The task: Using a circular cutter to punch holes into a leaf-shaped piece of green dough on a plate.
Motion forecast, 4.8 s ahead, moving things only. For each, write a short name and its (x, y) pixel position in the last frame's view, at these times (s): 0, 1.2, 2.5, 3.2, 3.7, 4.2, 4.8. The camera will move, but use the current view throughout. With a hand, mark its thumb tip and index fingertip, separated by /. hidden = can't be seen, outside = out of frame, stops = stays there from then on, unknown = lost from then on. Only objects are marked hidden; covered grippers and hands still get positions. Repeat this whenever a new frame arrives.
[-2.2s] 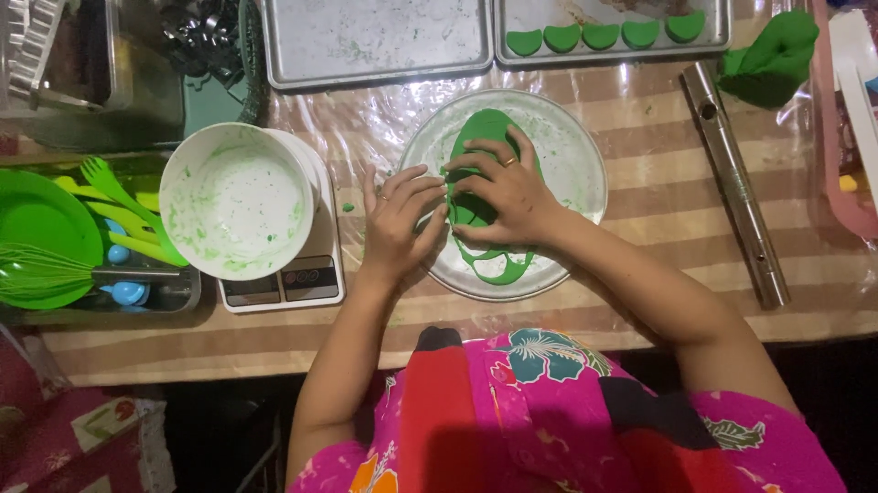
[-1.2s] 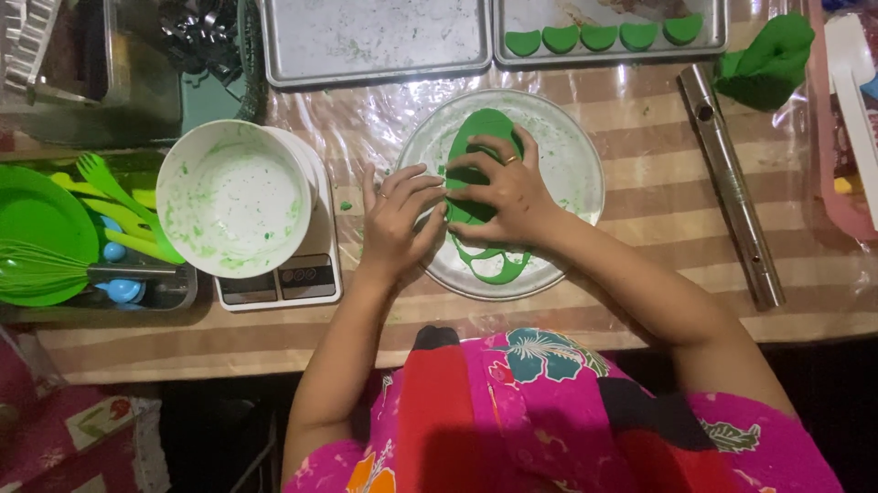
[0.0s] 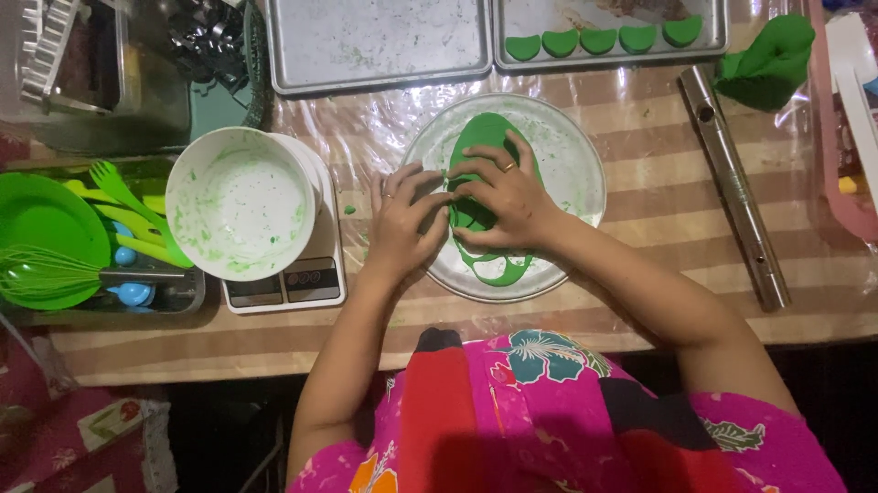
small metal dough cutter: (468, 215) (464, 204) (471, 195) (463, 201) (468, 203) (462, 196) (464, 191)
left hand: (447, 210)/(452, 200) (448, 203)/(451, 199) (463, 213)/(457, 200) (462, 223)/(448, 204) (457, 217)/(452, 210) (451, 212)/(438, 185) (452, 215)/(442, 187)
right hand: (451, 225)/(456, 199) (460, 193)/(470, 193) (479, 166)/(490, 171) (460, 216)/(463, 205) (460, 220)/(461, 205) (465, 205)/(469, 199) (460, 207)/(466, 196)

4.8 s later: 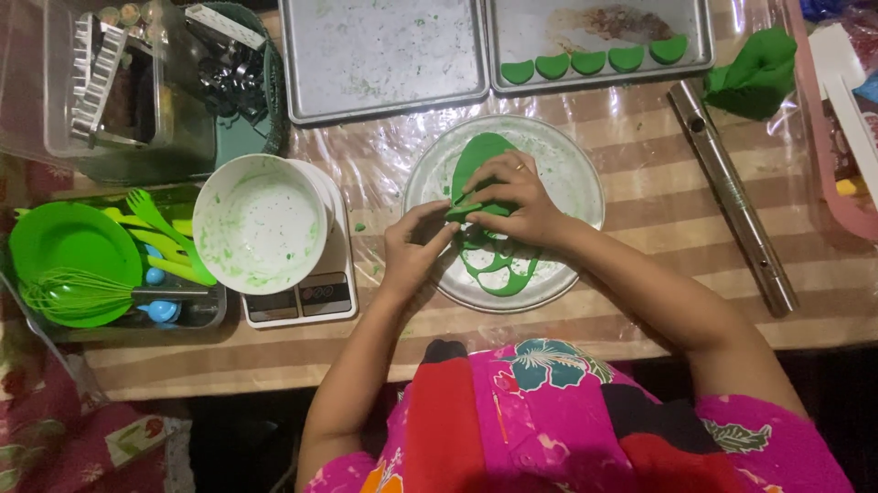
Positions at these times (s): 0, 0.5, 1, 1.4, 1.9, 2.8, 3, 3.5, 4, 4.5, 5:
small metal dough cutter: (468, 204) (468, 198) (468, 198) (468, 198) (468, 198) (480, 211) (486, 212) stops
green crescent dough piece: (462, 211) (548, 88) (518, 45) stops
left hand: (457, 227)/(447, 201) (434, 220)/(442, 212) (428, 219)/(434, 209) (425, 217)/(432, 211) (423, 217)/(430, 211) (452, 224)/(452, 203) (460, 229)/(464, 212) (467, 234)/(471, 220) (466, 235)/(471, 221) (465, 235)/(471, 221) (471, 240)/(476, 227)
right hand: (463, 219)/(469, 208) (556, 91)/(556, 80) (527, 34)/(528, 28) (524, 35)/(526, 36) (520, 34)/(522, 36) (479, 214)/(477, 180) (486, 223)/(477, 190) (490, 225)/(477, 197) (490, 229)/(477, 200) (486, 232)/(479, 200) (494, 225)/(480, 196)

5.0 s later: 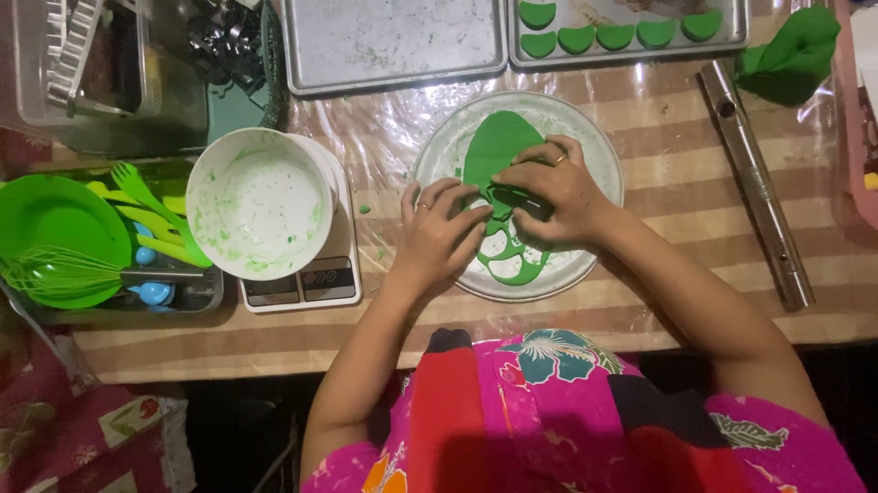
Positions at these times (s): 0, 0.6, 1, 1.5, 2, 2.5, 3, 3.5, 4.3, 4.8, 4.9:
left hand: (484, 226)/(489, 212) (483, 227)/(489, 212) (483, 225)/(488, 214) (483, 224)/(487, 215) (483, 224)/(485, 215) (487, 220)/(486, 195) (501, 216)/(493, 186) (499, 216)/(494, 188) (496, 214)/(488, 194) stops
right hand: (508, 211)/(495, 180) (511, 199)/(501, 174) (508, 203)/(505, 193) (506, 204)/(507, 197) (506, 206)/(506, 198) (510, 205)/(503, 174) (507, 205)/(502, 179) (506, 203)/(502, 183) (505, 203)/(499, 186) (505, 201)/(506, 185) (507, 200)/(506, 184)

